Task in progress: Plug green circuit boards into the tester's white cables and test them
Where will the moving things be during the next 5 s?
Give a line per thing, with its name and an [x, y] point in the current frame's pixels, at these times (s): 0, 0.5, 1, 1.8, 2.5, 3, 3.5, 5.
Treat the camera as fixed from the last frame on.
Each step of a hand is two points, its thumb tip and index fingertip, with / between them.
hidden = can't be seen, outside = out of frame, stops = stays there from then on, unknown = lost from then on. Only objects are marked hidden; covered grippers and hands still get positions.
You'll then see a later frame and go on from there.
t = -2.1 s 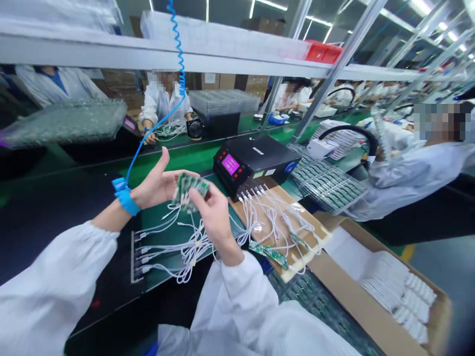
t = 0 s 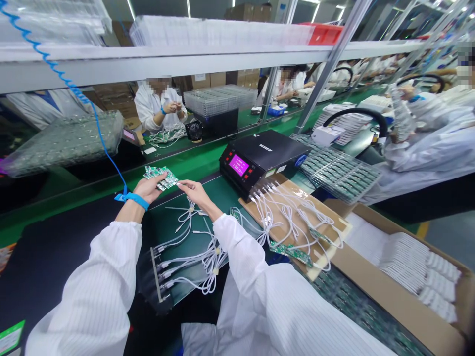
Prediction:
bunch of green circuit boards: [161, 177] [164, 177] [165, 178] [167, 177] [167, 177] [168, 179] hidden [183, 183]
right hand: [176, 184]/[174, 184] [180, 182]/[177, 182] [180, 183]/[178, 183] [182, 182]/[179, 182] [181, 182]/[180, 182] [181, 184]/[181, 185] [183, 184]/[182, 182] [190, 184]/[189, 183]

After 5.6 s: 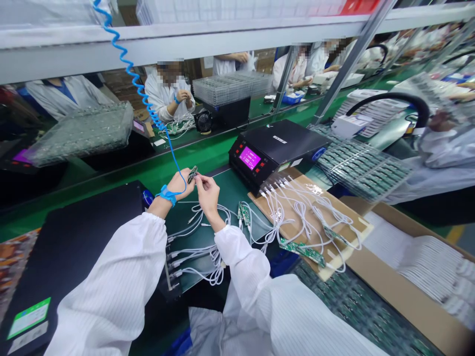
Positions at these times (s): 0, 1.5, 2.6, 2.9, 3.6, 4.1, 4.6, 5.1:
bunch of green circuit boards: [192, 175] [165, 172] [178, 180] [179, 180] [177, 177] [178, 176] [176, 171] [182, 170]
white test cable: hidden hidden [201, 204] [202, 202] [202, 194] [201, 191] [206, 182] [208, 183]
left hand: [195, 177]/[197, 179] [177, 168]/[172, 169] [185, 174]/[184, 171] [185, 173]/[184, 170] [183, 169]/[179, 167] [186, 170]/[180, 169] [185, 165]/[179, 168] [192, 164]/[185, 174]
right hand: [197, 176]/[195, 177] [186, 180]/[184, 180] [190, 218]/[191, 219] [189, 199]/[188, 198] [195, 186]/[195, 188] [197, 185]/[194, 188] [198, 178]/[197, 178] [203, 171]/[198, 176]

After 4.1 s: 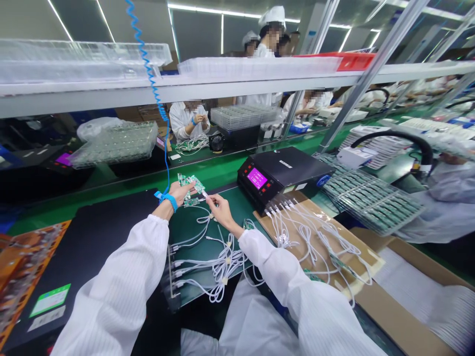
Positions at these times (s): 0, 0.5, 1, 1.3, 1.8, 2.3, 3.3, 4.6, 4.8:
bunch of green circuit boards: [191, 188] [191, 183] [197, 182] [200, 184] [195, 181] [198, 183] stops
white test cable: [210, 204] [215, 196] [218, 197] [217, 199] [214, 202] [220, 202] [220, 201] [223, 202] [216, 207]
left hand: [199, 183]/[194, 182] [199, 179]/[193, 180] [207, 178]/[199, 186] [210, 182]/[210, 185] [206, 177]/[207, 177] [208, 184]/[204, 183] [217, 190]/[213, 190] [221, 193]/[214, 189] [215, 184]/[210, 192]
right hand: [207, 198]/[204, 200] [210, 191]/[208, 191] [215, 185]/[210, 190] [211, 188]/[210, 186] [207, 203]/[207, 193] [218, 198]/[214, 189] [218, 192]/[215, 193] [225, 190]/[219, 191] [208, 202]/[207, 197]

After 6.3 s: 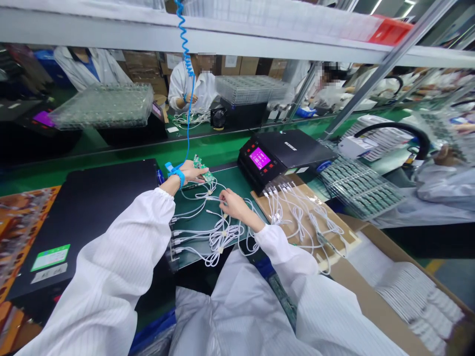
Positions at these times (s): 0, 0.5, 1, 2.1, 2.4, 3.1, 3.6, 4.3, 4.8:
bunch of green circuit boards: [203, 170] [206, 171] [205, 170] [209, 165] [217, 172] [219, 175] [221, 174] [221, 173] [203, 181]
white test cable: [217, 200] [223, 189] [222, 189] [222, 186] [224, 188] [225, 191] [227, 190] [227, 191] [220, 201]
white test cable: [213, 213] [213, 213] [213, 213] hidden hidden hidden hidden hidden [223, 218]
left hand: [211, 171]/[203, 168] [216, 176]/[210, 171] [216, 175]/[209, 170] [221, 176]/[221, 173] [229, 186]/[223, 181] [233, 186]/[224, 185] [236, 185]/[226, 186] [237, 188]/[226, 185] [205, 192]/[203, 186]
right hand: [223, 203]/[219, 200] [222, 188]/[222, 190] [221, 188]/[220, 191] [226, 186]/[222, 182] [231, 188]/[227, 184] [233, 189]/[230, 189] [236, 188]/[232, 189] [234, 189]/[229, 189] [227, 216]/[225, 215]

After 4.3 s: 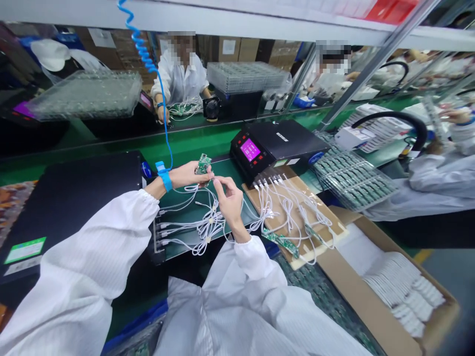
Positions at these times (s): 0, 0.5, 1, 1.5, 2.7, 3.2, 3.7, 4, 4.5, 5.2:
bunch of green circuit boards: [203, 165] [190, 174] [187, 183] [182, 197] [169, 211] [165, 216] [176, 221] [180, 224] [182, 226] [185, 224]
white test cable: [215, 184] [210, 194] stops
white test cable: hidden [210, 210] [199, 213] [204, 224] [196, 225] [193, 226] [192, 226] [191, 230] stops
left hand: [219, 180]/[210, 178] [192, 185]/[190, 179] unknown
right hand: [216, 181]/[212, 181] [214, 209]/[213, 208] [203, 215]/[198, 211] [206, 222]/[204, 221] [199, 227]/[195, 230] [197, 225]/[192, 226] [197, 234]/[184, 226] [190, 234]/[183, 231] stops

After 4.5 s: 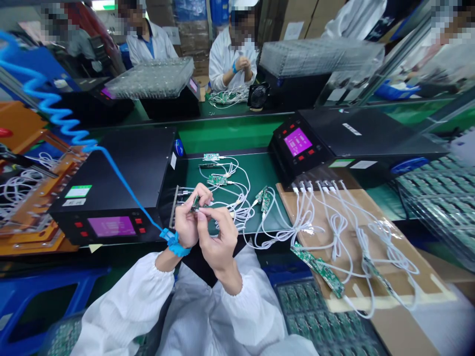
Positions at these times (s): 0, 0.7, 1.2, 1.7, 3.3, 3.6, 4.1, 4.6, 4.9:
bunch of green circuit boards: [196, 205] [199, 205] [199, 190] [200, 196] stops
white test cable: [204, 212] [204, 213] [215, 197] stops
left hand: [194, 197]/[200, 209] [198, 199]/[205, 211] [178, 237]/[163, 212] [179, 247]/[157, 222] [174, 191]/[158, 171] [182, 194]/[161, 164] [256, 225]/[257, 209] [270, 176]/[275, 176] [253, 160]/[262, 162]
right hand: [203, 216]/[197, 212] [203, 214]/[196, 213] [195, 194]/[192, 190] [196, 197]/[193, 195] [208, 235]/[208, 226] [216, 270]/[213, 257] [269, 189]/[267, 189] [273, 177]/[270, 180] [270, 185]/[267, 190]

